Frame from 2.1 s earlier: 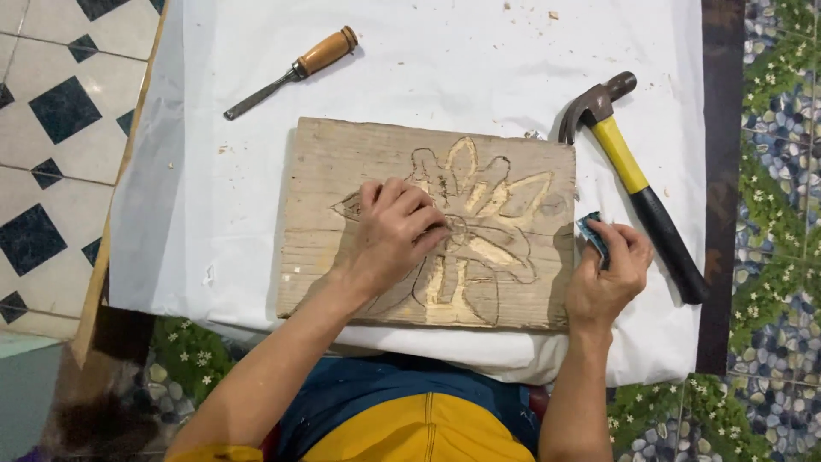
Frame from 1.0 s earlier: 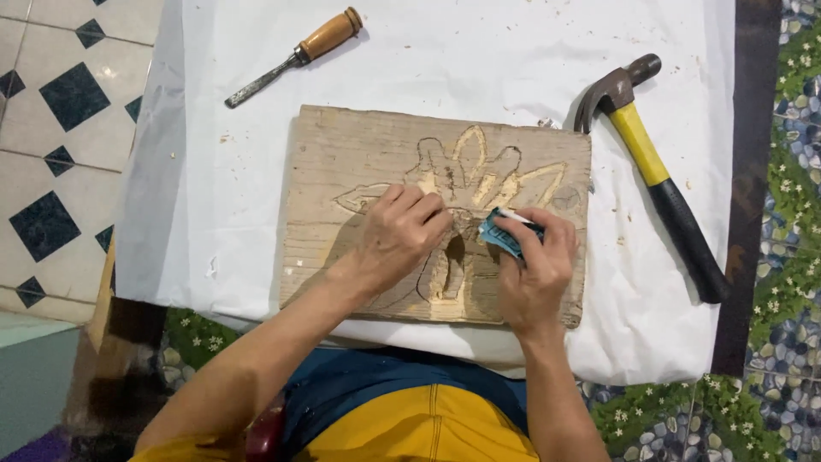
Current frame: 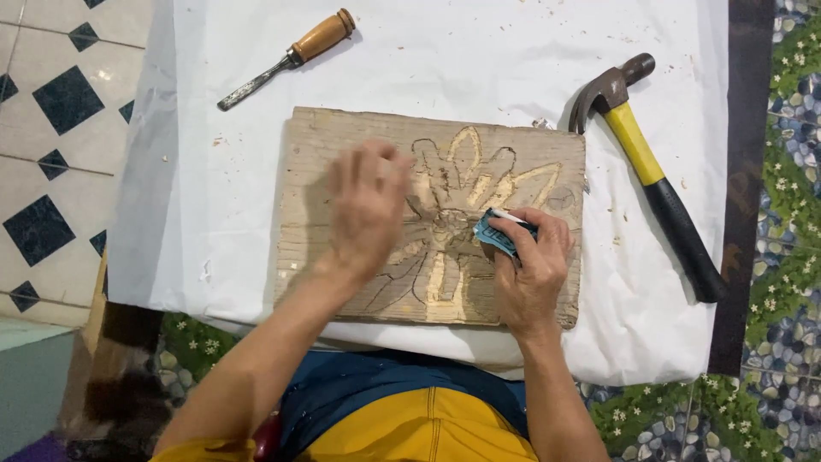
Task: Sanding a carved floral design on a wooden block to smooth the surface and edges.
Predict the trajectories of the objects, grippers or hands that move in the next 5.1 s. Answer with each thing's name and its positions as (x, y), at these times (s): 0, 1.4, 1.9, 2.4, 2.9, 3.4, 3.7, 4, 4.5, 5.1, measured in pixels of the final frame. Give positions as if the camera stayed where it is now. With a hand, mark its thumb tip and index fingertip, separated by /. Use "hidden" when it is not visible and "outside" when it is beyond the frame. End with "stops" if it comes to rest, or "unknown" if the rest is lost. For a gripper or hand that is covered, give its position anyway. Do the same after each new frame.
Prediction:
folded blue sandpaper: (502, 231) (501, 233) (473, 229) (493, 211) (570, 229) (533, 233) (472, 243) (465, 227) (469, 200) (462, 224)
left hand: (407, 171)/(413, 175) (461, 202)/(452, 206) (369, 123)/(358, 81) (401, 143)/(379, 114) (409, 142)/(383, 112) stops
right hand: (487, 230)/(488, 222) (491, 233)/(487, 224) (465, 235)/(461, 221) (476, 211)/(472, 208) (567, 228)/(562, 210) (517, 231)/(522, 217) (461, 238)/(465, 229) (475, 214)/(464, 208) (459, 199)/(457, 187) (450, 216)/(449, 210)

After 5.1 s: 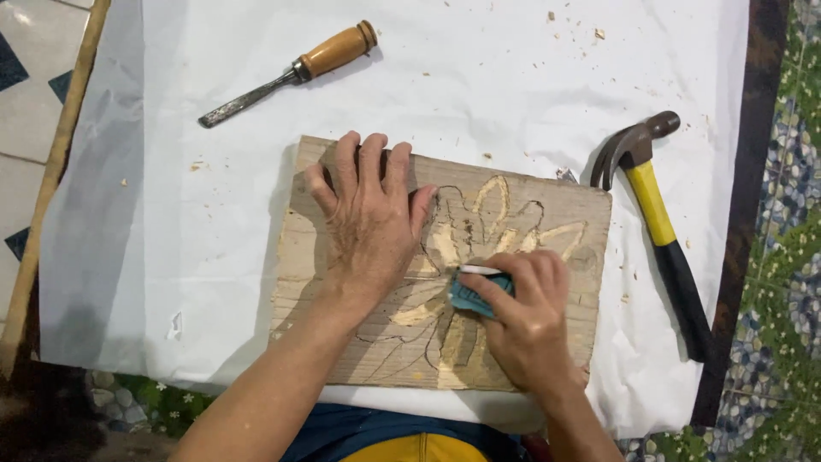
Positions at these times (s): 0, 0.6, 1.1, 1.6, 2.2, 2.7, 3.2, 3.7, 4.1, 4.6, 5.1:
folded blue sandpaper: (480, 290) (503, 313) (486, 314) (493, 310) (497, 312) (493, 313) (512, 310) (471, 308) (472, 305) (475, 283) (474, 293)
right hand: (466, 278)/(466, 271) (486, 310)/(487, 295) (471, 320)/(471, 306) (470, 314)/(472, 303) (482, 316)/(479, 303) (474, 318)/(478, 304) (489, 309)/(494, 298) (453, 307)/(456, 296) (450, 299)/(460, 292) (450, 288)/(455, 271) (452, 295)/(459, 280)

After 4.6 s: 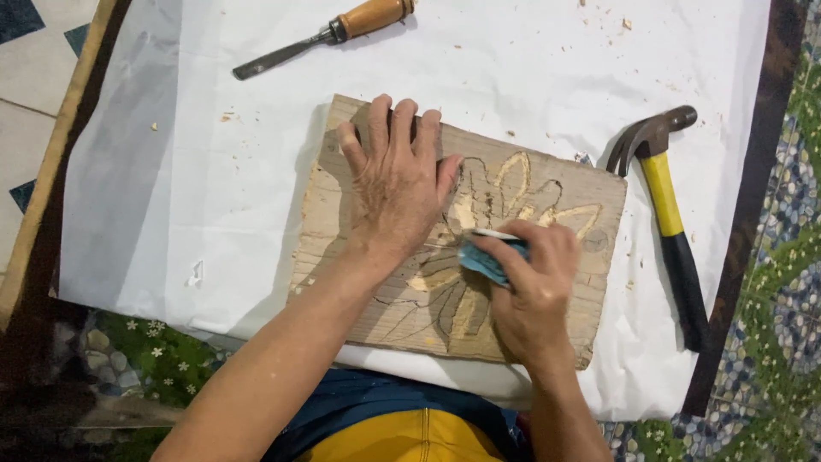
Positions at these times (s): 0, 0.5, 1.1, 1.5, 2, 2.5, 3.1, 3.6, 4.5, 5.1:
folded blue sandpaper: (491, 255) (488, 267) (504, 256) (503, 258) (526, 264) (495, 295) (510, 288) (507, 288) (533, 296) (505, 286)
right hand: (465, 259)/(472, 243) (465, 267)/(474, 253) (478, 254)/(482, 241) (479, 256)/(485, 243) (507, 260)/(510, 250) (474, 296)/(479, 279) (485, 288)/(493, 275) (486, 283)/(493, 275) (508, 294)/(511, 284) (481, 289)/(488, 276)

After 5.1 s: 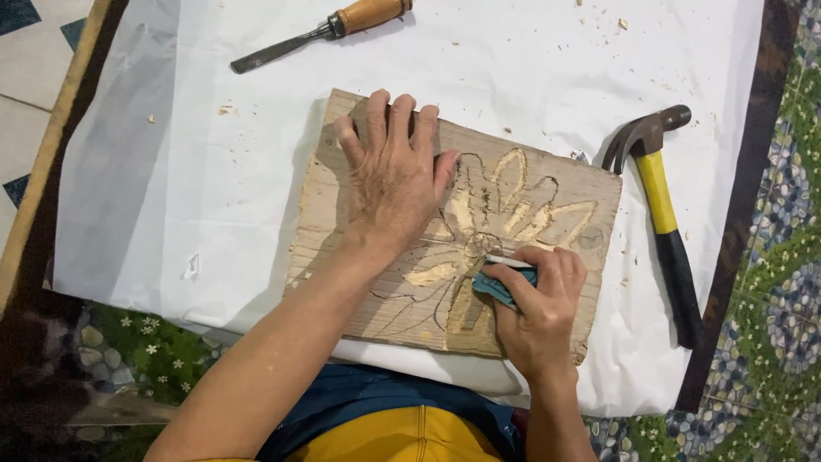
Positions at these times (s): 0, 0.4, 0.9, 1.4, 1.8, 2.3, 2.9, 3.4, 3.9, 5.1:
folded blue sandpaper: (503, 281) (510, 292) (494, 273) (501, 262) (499, 255) (493, 257) (505, 250) (517, 248) (527, 252) (519, 284)
right hand: (479, 283)/(486, 271) (482, 289)/(487, 278) (464, 274)/(473, 261) (469, 268)/(477, 254) (466, 259)/(476, 246) (468, 256)/(475, 243) (480, 246)/(485, 234) (497, 244)/(500, 234) (504, 251)/(508, 236) (500, 277)/(503, 265)

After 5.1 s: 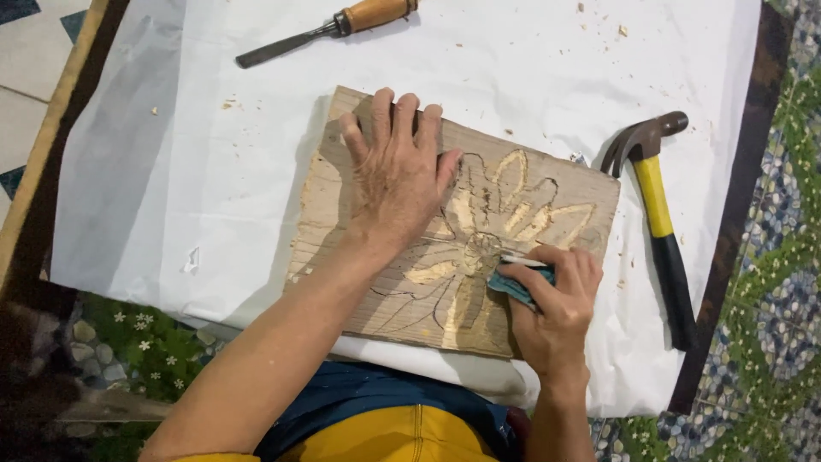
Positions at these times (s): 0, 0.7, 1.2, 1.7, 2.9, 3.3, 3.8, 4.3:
folded blue sandpaper: (520, 281) (519, 286) (502, 281) (503, 289) (508, 285) (488, 267) (512, 261) (491, 257)
right hand: (501, 274)/(504, 263) (500, 281)/(500, 274) (477, 283)/(486, 271) (483, 291)/(486, 278) (494, 276)/(487, 278) (476, 259)/(469, 260) (494, 255)/(489, 254) (481, 247)/(475, 254)

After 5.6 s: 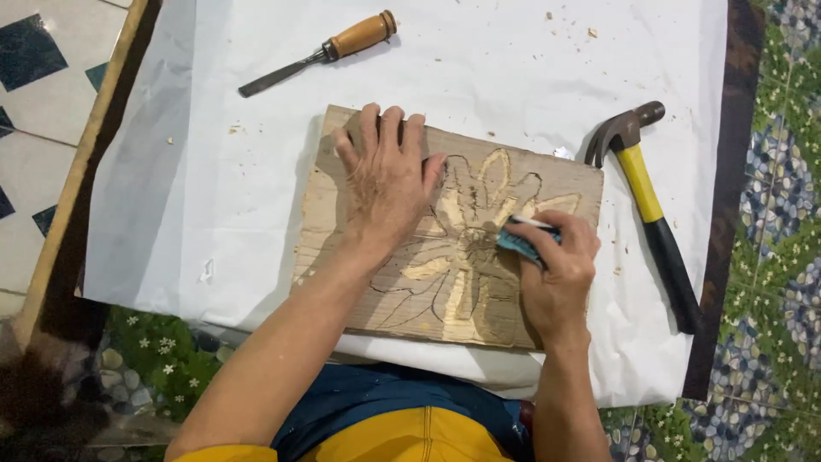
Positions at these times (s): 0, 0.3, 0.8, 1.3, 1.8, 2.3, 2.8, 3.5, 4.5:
folded blue sandpaper: (526, 239) (491, 240) (516, 239) (512, 250) (534, 231) (509, 253) (510, 267) (496, 273) (487, 262)
right hand: (507, 237)/(504, 231) (475, 237)/(473, 234) (495, 237)/(495, 235) (492, 243)/(491, 241) (515, 231)/(511, 228) (494, 245)/(488, 243) (500, 257)/(490, 260) (477, 264)/(478, 267) (465, 258)/(465, 258)

